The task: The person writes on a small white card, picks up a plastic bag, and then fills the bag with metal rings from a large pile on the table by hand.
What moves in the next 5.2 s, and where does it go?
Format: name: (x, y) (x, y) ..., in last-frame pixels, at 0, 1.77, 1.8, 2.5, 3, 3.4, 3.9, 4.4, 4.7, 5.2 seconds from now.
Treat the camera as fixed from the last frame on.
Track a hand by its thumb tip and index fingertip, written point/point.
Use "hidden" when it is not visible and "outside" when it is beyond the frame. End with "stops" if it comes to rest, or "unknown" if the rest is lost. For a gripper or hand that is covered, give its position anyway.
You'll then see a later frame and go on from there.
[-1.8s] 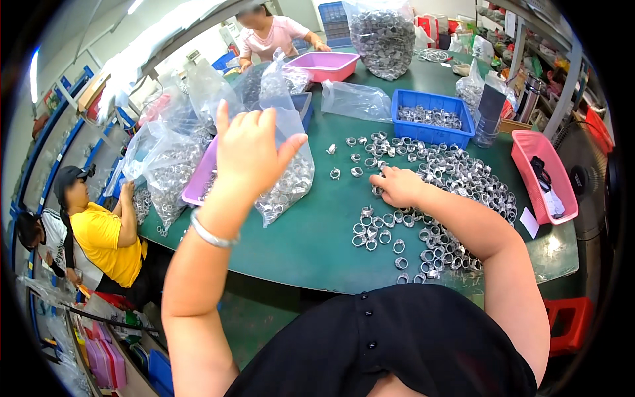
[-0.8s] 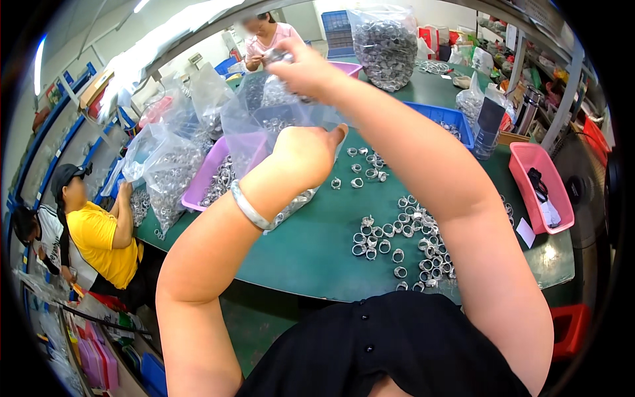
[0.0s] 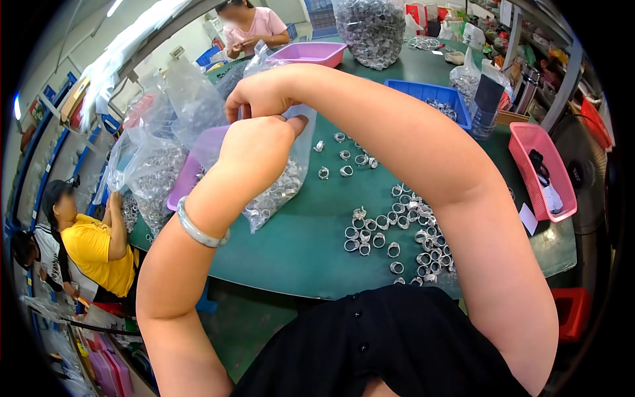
clear plastic bag of metal rings: (278, 174) (270, 160) (270, 160) (270, 160) (270, 160) (270, 160) (270, 160) (270, 156) (272, 167) (272, 167)
handful of metal rings: hidden hidden hidden hidden (388, 195) (398, 191) (397, 142) hidden hidden hidden
left hand: (270, 142)/(298, 123) (377, 204)/(372, 190) (378, 215)/(370, 196) (378, 246)/(374, 206) (377, 246)/(371, 211) (379, 246)/(372, 210) (381, 245)/(376, 209) (381, 246)/(376, 210) (371, 237)/(372, 211) (387, 237)/(387, 197)
right hand: (252, 136)/(233, 123) (390, 221)/(381, 190) (394, 227)/(382, 192) (395, 221)/(377, 192) (396, 203)/(381, 191) (398, 194)/(387, 184) (394, 146)/(393, 138) (239, 127)/(227, 107) (363, 162)/(349, 130) (408, 233)/(397, 203)

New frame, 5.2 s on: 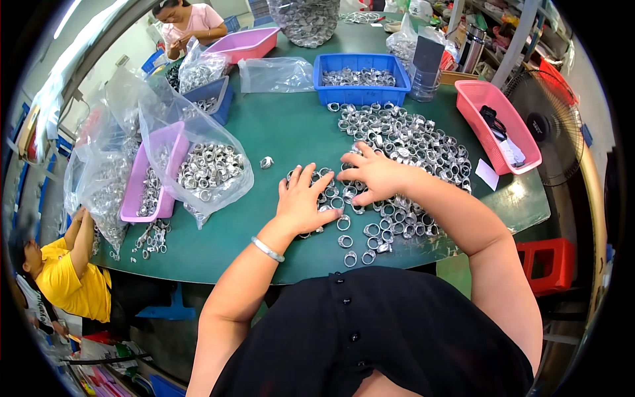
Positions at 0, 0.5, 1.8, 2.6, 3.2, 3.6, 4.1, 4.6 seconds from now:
handful of metal rings: hidden hidden (350, 168) (360, 137) (215, 122) (184, 127) hidden hidden
left hand: (334, 212)/(328, 171) (335, 212)/(326, 176) (332, 203)/(320, 179) (333, 203)/(322, 180) (334, 203)/(323, 180) (336, 201)/(325, 176) (331, 202)/(319, 180) (322, 217)/(306, 183)
right hand: (357, 205)/(340, 177) (364, 208)/(343, 177) (363, 181)/(344, 163) (359, 149)/(352, 136) (201, 131)/(187, 113) (170, 150)/(174, 131) (260, 124)/(252, 108) (329, 209)/(309, 177)

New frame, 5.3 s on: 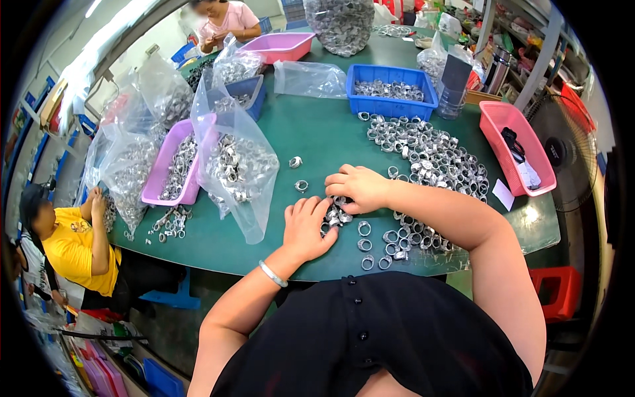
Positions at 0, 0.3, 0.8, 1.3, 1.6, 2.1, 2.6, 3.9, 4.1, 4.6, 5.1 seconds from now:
clear plastic bag of metal rings: (236, 157) (236, 157) (236, 157) (236, 157) (232, 159) (232, 147) (232, 141) stops
handful of metal rings: (340, 203) (342, 201) (345, 195) (341, 137) (259, 105) hidden hidden hidden hidden hidden hidden
handful of metal rings: hidden hidden hidden hidden hidden hidden hidden hidden (333, 198) (341, 190) (342, 185)
handful of metal rings: hidden hidden (334, 216) (315, 223) (315, 223) (315, 223) (315, 223) (323, 220) (324, 218) (323, 218) (318, 219)
left hand: (334, 228)/(329, 200) (330, 228)/(326, 210) (332, 227)/(326, 215) (289, 211)/(282, 187) (209, 181)/(201, 177) (152, 124)/(158, 117) (144, 104)/(150, 88) (328, 225)/(320, 211) (326, 225)/(318, 215) (323, 223)/(318, 214) (321, 224)/(315, 216)
right hand: (347, 208)/(331, 195) (348, 205)/(330, 194) (345, 201)/(335, 191) (327, 137)/(325, 129) (239, 99)/(238, 91) (187, 146)/(201, 126) (241, 86)/(241, 83) (338, 213)/(325, 199) (338, 208)/(326, 194) (341, 201)/(328, 189) (346, 190)/(335, 179)

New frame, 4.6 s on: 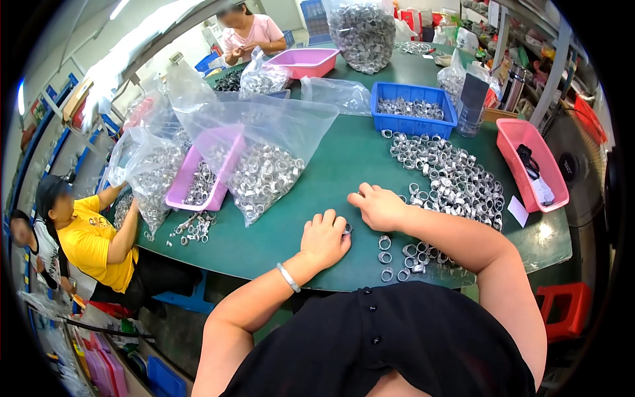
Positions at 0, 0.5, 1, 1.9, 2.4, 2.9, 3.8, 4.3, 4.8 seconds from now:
clear plastic bag of metal rings: (262, 149) (262, 149) (262, 149) (262, 149) (264, 154) (265, 157) (266, 152) (236, 147) (264, 154)
handful of metal rings: (363, 204) (364, 200) (326, 102) (288, 103) hidden hidden hidden hidden hidden
handful of metal rings: (345, 230) (340, 231) (335, 230) (304, 225) (268, 221) (241, 67) hidden hidden hidden
left hand: (345, 236)/(340, 226) (342, 236)/(337, 229) (340, 233)/(334, 225) (316, 209)/(316, 213) (271, 196)/(286, 202) (248, 38)/(259, 54) (223, 157)/(222, 149) (164, 130)/(163, 132) (202, 86)/(199, 103)
right hand: (362, 215)/(350, 203) (368, 205)/(357, 193) (312, 101)/(302, 86) (276, 116)/(264, 115) (255, 124)/(244, 118) (311, 149)/(293, 112) (312, 92)/(297, 88) (245, 53)/(238, 47) (275, 86)/(261, 70)

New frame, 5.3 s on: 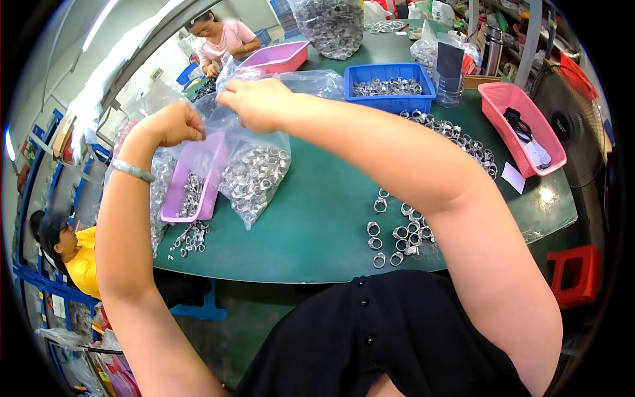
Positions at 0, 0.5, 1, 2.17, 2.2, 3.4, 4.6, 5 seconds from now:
clear plastic bag of metal rings: (250, 159) (241, 145) (247, 158) stops
handful of metal rings: hidden hidden hidden hidden hidden (405, 204) (255, 117) hidden
left hand: (197, 140)/(198, 139) (220, 102)/(212, 94) (328, 224)/(336, 179) (381, 218)/(380, 189) (377, 215)/(377, 189) (376, 211)/(371, 195) (381, 211)/(376, 195) (383, 225)/(372, 193)
right hand: (240, 116)/(220, 109) (256, 185)/(250, 185) (447, 224)/(440, 170) (411, 226)/(400, 199) (412, 227)/(400, 199) (406, 219)/(399, 199) (217, 132)/(221, 123) (280, 92)/(271, 83)

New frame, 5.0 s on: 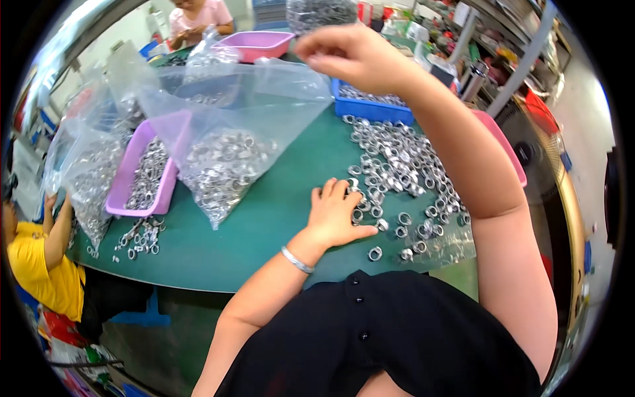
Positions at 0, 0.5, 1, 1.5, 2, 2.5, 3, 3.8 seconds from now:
handful of metal rings: hidden hidden hidden (379, 184) (385, 180) (369, 74) hidden hidden
left hand: (371, 231)/(362, 198) (359, 217)/(357, 199) (357, 215)/(355, 199) stops
right hand: (315, 70)/(303, 57) (381, 215)/(367, 178) (388, 219)/(379, 194) (390, 199)/(377, 186) (394, 190)/(382, 182) (363, 79)/(334, 63) (249, 80)/(232, 63) (365, 178)/(363, 153)

